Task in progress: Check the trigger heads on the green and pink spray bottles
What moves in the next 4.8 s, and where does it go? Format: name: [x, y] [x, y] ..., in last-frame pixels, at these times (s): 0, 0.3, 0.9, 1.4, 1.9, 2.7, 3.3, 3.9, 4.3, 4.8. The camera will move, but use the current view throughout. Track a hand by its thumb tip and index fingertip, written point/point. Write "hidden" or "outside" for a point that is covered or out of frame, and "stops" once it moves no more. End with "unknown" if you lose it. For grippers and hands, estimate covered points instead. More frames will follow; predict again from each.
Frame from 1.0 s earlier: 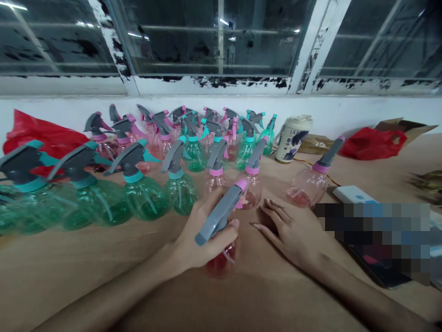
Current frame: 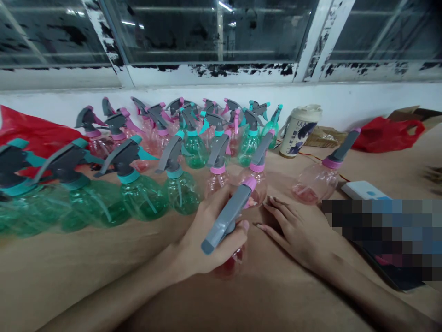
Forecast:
left hand: [243, 225]/[245, 214] [245, 222]/[244, 220] [245, 224]/[253, 209] [245, 222]/[251, 215] [247, 217]/[240, 226] [242, 222]/[245, 213] [239, 225]/[241, 220] [239, 223]/[243, 222] [243, 218]/[238, 223] [248, 221]/[248, 214]

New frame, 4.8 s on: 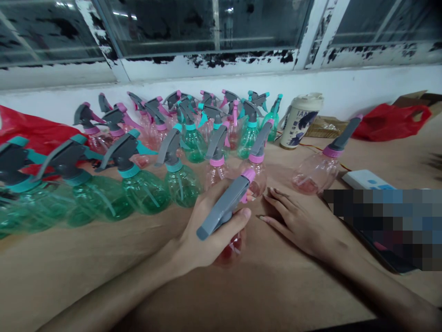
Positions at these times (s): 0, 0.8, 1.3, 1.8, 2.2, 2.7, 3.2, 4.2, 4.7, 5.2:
pink spray bottle with grey trigger head: [227, 231] [229, 233] [274, 232] [298, 195] [289, 172] [285, 165] stops
pink spray bottle with grey trigger head: [320, 165] [320, 165] [320, 165] [320, 165] [320, 165] [320, 165] [320, 165] [280, 230] [218, 260] [219, 252]
left hand: [247, 210]/[247, 204] [252, 210]/[252, 191] [318, 225]/[296, 191] [279, 239]/[277, 207] [247, 239]/[252, 224] [252, 239]/[257, 227] [267, 231]/[271, 220] [278, 239]/[270, 191] [242, 245]/[237, 221] unknown
right hand: [265, 218]/[264, 196] [270, 231]/[265, 203] [263, 273]/[270, 220] [291, 210]/[301, 185] [284, 178]/[296, 164] [281, 173]/[297, 154] [336, 153]/[345, 145] [277, 230]/[284, 217] [200, 292]/[214, 247] [252, 241]/[245, 219]

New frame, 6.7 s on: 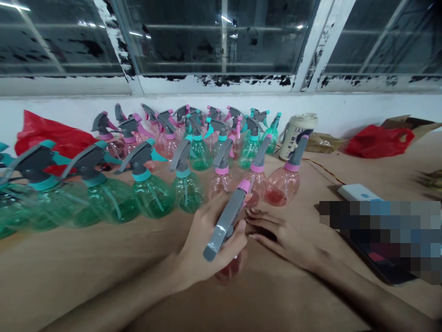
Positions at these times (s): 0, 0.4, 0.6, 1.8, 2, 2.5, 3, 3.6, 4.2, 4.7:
left hand: [240, 222]/[239, 227] [243, 225]/[247, 211] [243, 223]/[241, 222] [243, 222]/[243, 221] [242, 223]/[245, 218] [237, 228]/[241, 222] [237, 225]/[236, 231] [238, 220]/[237, 227] [239, 223]/[244, 219] [236, 225]/[236, 228]

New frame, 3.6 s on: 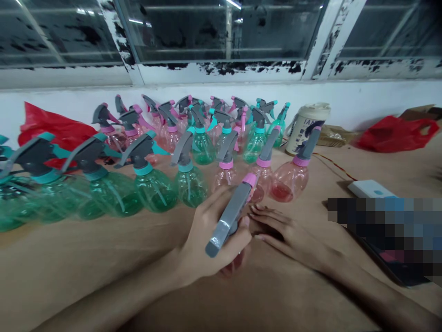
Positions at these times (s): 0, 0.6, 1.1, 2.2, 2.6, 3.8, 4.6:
pink spray bottle with grey trigger head: [231, 241] [231, 240] [230, 241] [232, 239] [229, 244] [234, 242] [272, 249]
left hand: [243, 218]/[241, 224] [243, 220]/[250, 217] [241, 222]/[241, 226] [244, 219]/[249, 215] [246, 222]/[244, 226] [258, 226]/[256, 192] [276, 266]/[270, 208]
right hand: [261, 237]/[251, 217] [261, 238]/[250, 219] [261, 238]/[251, 219] [262, 239]/[251, 216] [262, 239]/[252, 217] [247, 281]/[240, 223] [269, 294]/[267, 229]

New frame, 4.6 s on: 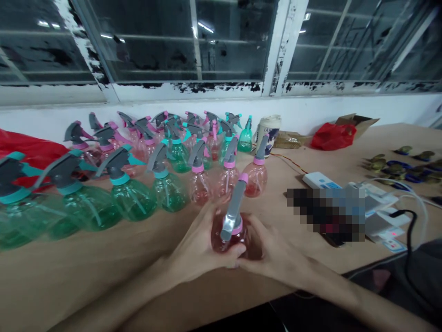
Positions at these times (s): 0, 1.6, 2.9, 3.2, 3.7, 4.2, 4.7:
pink spray bottle with grey trigger head: [233, 232] [281, 172] stops
green spray bottle with grey trigger head: hidden hidden hidden outside outside [130, 266] [172, 243]
left hand: [238, 246]/[232, 201] [226, 241]/[230, 219] unknown
right hand: [233, 270]/[234, 221] [286, 185]/[298, 162] [167, 286]/[157, 270] [171, 283]/[159, 265] [162, 288]/[155, 254] [182, 282]/[182, 226] [203, 274]/[188, 219]

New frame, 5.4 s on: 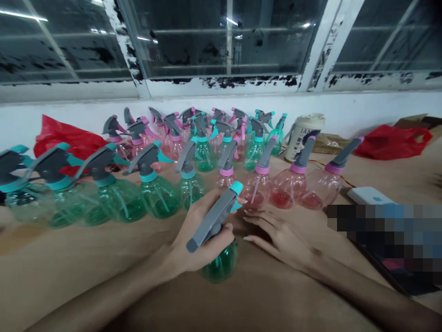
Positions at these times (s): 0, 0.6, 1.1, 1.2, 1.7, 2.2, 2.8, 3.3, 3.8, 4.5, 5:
left hand: [229, 224]/[236, 213] [228, 225]/[232, 223] [228, 224]/[235, 214] [228, 223]/[232, 217] [228, 223]/[232, 216] [225, 227]/[228, 221] [227, 223]/[225, 222] [229, 224]/[230, 223] [227, 223]/[230, 220] [231, 223]/[229, 220] [233, 223]/[238, 212]
right hand: [250, 239]/[244, 220] [248, 242]/[241, 225] [251, 245]/[243, 225] [252, 246]/[242, 228] stops

